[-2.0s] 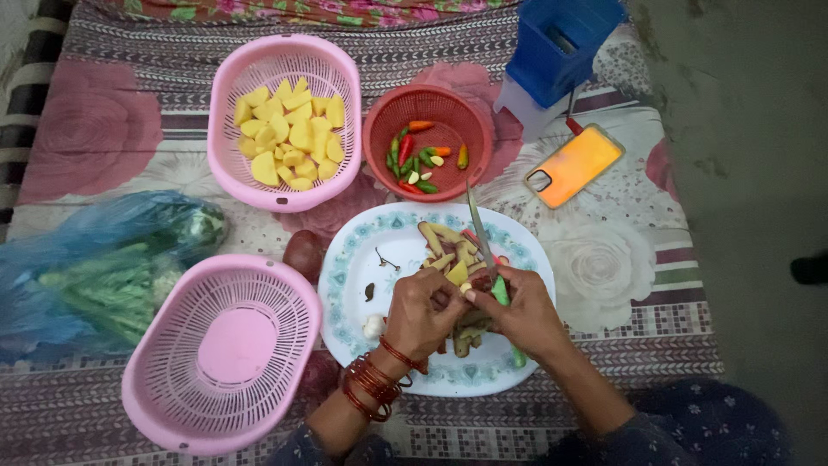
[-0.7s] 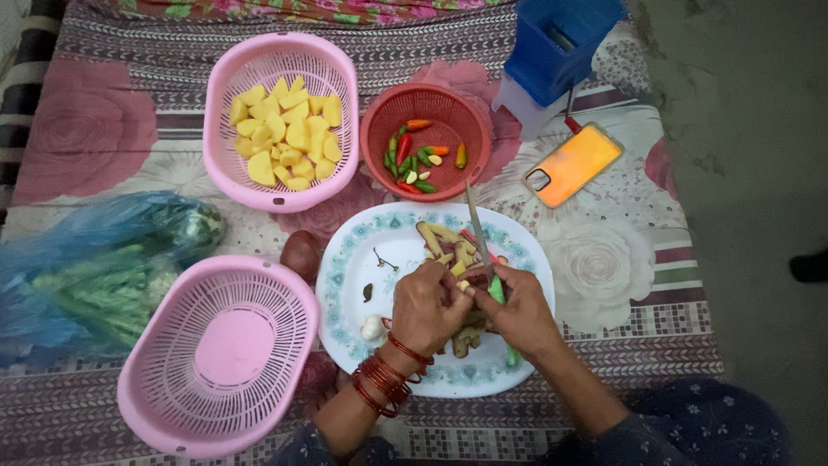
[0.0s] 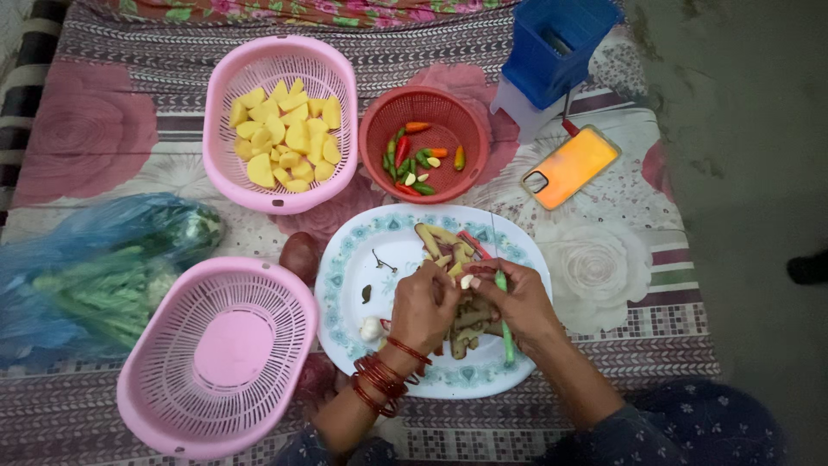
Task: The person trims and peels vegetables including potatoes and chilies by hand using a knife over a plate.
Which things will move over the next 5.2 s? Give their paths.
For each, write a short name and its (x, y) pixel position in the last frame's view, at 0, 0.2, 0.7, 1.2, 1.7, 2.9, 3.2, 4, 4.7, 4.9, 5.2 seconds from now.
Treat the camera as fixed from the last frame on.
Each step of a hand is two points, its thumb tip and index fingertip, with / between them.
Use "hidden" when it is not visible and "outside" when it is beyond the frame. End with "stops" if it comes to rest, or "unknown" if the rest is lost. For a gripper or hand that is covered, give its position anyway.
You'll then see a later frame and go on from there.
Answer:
green-handled knife: (501, 278) (500, 273) (501, 273) (500, 273) (500, 272) (499, 274) (497, 279) (492, 282) (490, 282) (488, 279) (483, 280)
left hand: (452, 287)/(443, 285) (454, 294)/(448, 293) (458, 291)/(459, 284) (464, 291)/(457, 287) (464, 295)/(456, 292) (446, 286)/(445, 287) (456, 291)/(453, 286) (456, 290)/(448, 292) (444, 286)/(440, 286) (455, 295)/(448, 292) (448, 299)/(443, 304)
right hand: (472, 282)/(466, 269) (473, 279)/(469, 271) (474, 280)/(471, 276) (471, 282)/(470, 275) (473, 282)/(472, 279) (474, 284)/(466, 270) (468, 286)/(467, 276) (462, 292)/(463, 283) stops

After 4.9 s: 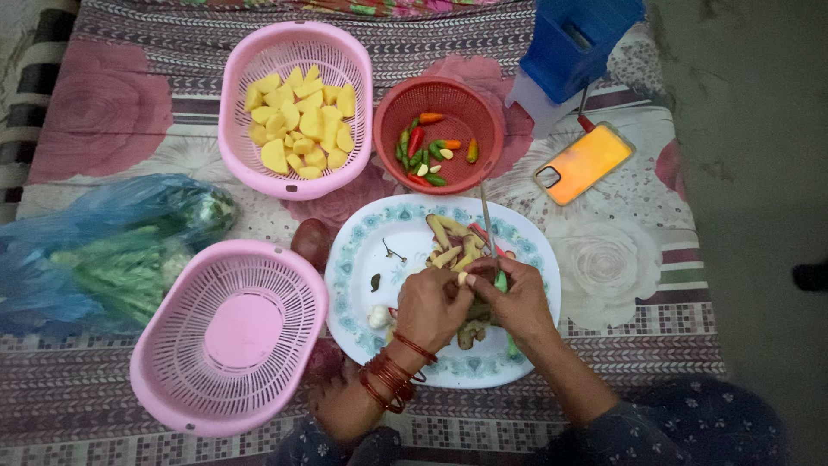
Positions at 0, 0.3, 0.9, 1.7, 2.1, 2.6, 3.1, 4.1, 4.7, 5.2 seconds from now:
green-handled knife: (498, 272) (493, 272) (497, 269) (500, 268) (500, 264) (501, 266) (502, 262) (495, 267) (477, 270) (477, 278)
small garlic clove: (463, 277) (462, 277) (468, 276) (468, 276) (466, 268) (470, 268) (470, 264) (439, 164) stops
plump garlic clove: hidden hidden hidden hidden hidden hidden hidden hidden (431, 286) (446, 278)
left hand: (465, 286)/(458, 283) (457, 290)/(452, 295) (458, 277)/(455, 280) (459, 276)/(454, 282) (454, 272)/(441, 271) (427, 241)/(421, 218) (452, 277)/(455, 263) (432, 203)/(430, 191) (434, 292)/(435, 284) (441, 276)/(448, 269)
right hand: (469, 279)/(469, 272) (467, 282)/(469, 272) (472, 277)/(472, 266) (469, 277)/(467, 269) (470, 270)/(468, 262) (474, 269)/(467, 259) (475, 271)/(466, 257) (473, 269)/(477, 263) (475, 277)/(468, 241) (459, 286)/(471, 277)

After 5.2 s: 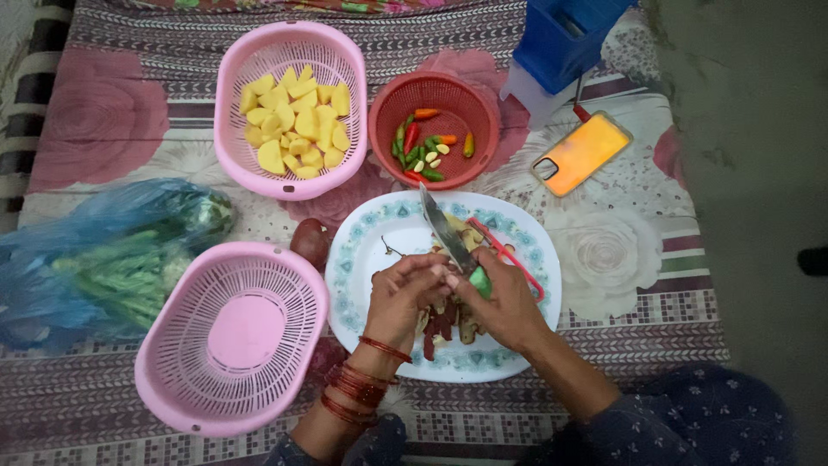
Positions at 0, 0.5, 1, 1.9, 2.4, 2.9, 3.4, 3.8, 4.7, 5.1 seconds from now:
green-handled knife: (472, 271) (480, 266) (477, 268) (472, 275) (472, 274) (460, 283) (460, 270) (478, 273) (487, 269) (487, 274)
plump garlic clove: (441, 271) (457, 271) (454, 274) (447, 285) (449, 286) (441, 280) (434, 275) (445, 279) (453, 272) (454, 275)
left hand: (436, 270)/(443, 263) (449, 283)/(465, 265) (440, 280)/(460, 254) (446, 291)/(456, 276) (452, 292)/(459, 284) (443, 288)/(443, 275) (434, 283)/(429, 272) (438, 286)/(438, 276) (428, 274)/(433, 273) (447, 285)/(438, 276)
right hand: (454, 279)/(466, 270) (460, 270)/(467, 273) (457, 275)/(464, 271) (456, 283)/(476, 278) (458, 282)/(476, 275) (454, 284)/(459, 308) (456, 280)/(474, 285) (454, 287)/(452, 277) (463, 274)/(457, 264) (460, 277)/(458, 268)

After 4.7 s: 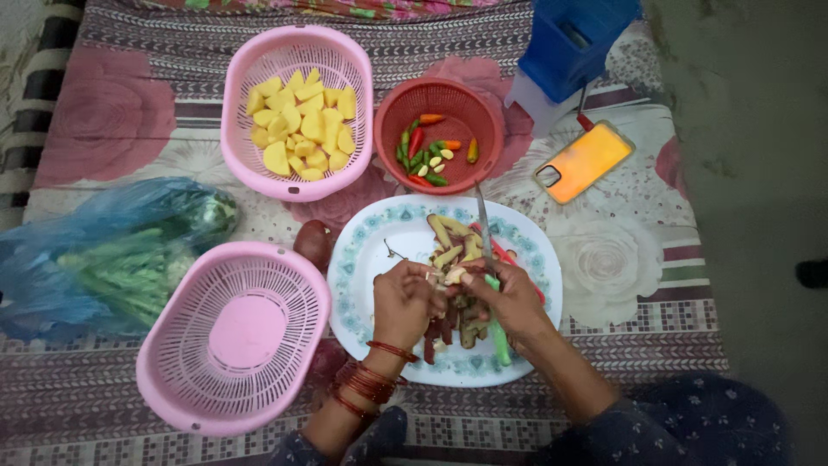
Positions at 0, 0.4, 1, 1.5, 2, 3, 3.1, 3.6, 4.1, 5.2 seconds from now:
left hand: (432, 277)/(437, 277) (451, 288)/(442, 279) (454, 294)/(443, 303) (451, 290)/(440, 292) (449, 285)/(446, 275) (452, 281)/(441, 285) (453, 282)/(442, 286) (433, 279)/(435, 281) (450, 283)/(446, 280) (449, 302)/(442, 278)
right hand: (466, 277)/(460, 268) (464, 280)/(462, 272) (460, 288)/(464, 280) (461, 283)/(458, 275) (463, 278)/(460, 269) (460, 280)/(456, 270) (461, 283)/(459, 271) (465, 276)/(459, 261) (453, 294)/(454, 273) (461, 286)/(461, 269)

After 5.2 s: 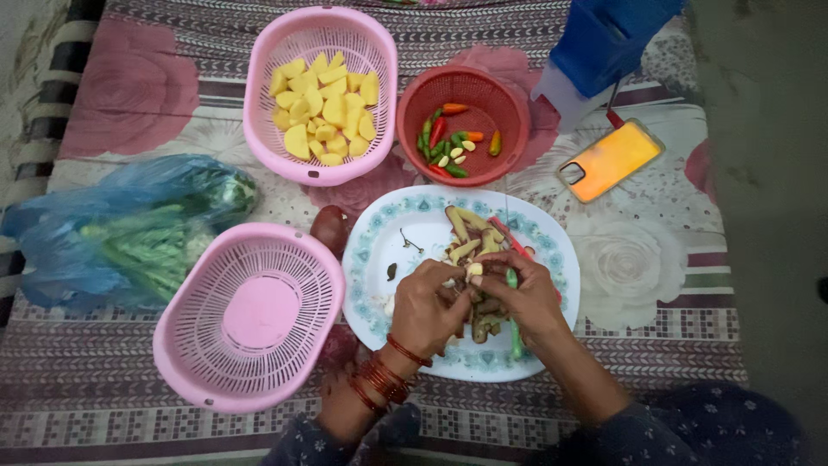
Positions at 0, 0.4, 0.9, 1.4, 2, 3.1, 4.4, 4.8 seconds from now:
green-handled knife: (511, 273) (507, 272) (503, 277) (497, 276) (498, 281) (503, 277) (533, 283) (499, 282)
plump garlic clove: (475, 269) (470, 275) (467, 276) (466, 280) (462, 277) (471, 276) (438, 138) (438, 138)
left hand: (465, 296)/(459, 271) (457, 278)/(455, 279) (451, 283)/(444, 284) (458, 285)/(455, 282) (450, 282)/(441, 283) (431, 276)/(434, 276) (438, 213)/(435, 200) (300, 289)/(293, 280)
right hand: (477, 280)/(478, 264) (477, 280)/(478, 269) (470, 285)/(467, 265) (468, 291)/(470, 274) (462, 288)/(462, 269) (476, 278)/(470, 264) (510, 286)/(520, 259) (486, 295)/(492, 252)

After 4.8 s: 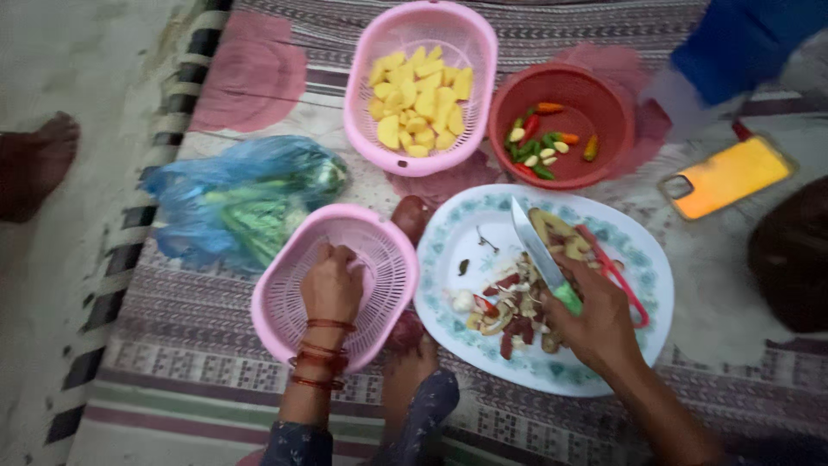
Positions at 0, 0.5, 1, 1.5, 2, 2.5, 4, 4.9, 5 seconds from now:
brown plastic bag of chilies: (794, 259) (794, 259) (794, 259) (750, 217) (790, 272) (817, 270) outside outside outside
left hand: (359, 270)/(353, 262) (384, 257)/(372, 251) (522, 292)/(522, 284) (610, 253)/(613, 171) (642, 200)/(693, 168) (770, 216)/(772, 189) (673, 186)/(716, 152) (798, 276)/outside (714, 265)/(766, 213)
right hand: (544, 299)/(555, 256) (557, 292)/(565, 252) outside (608, 265)/(630, 245) outside (771, 319)/(827, 252) (800, 406)/outside outside outside

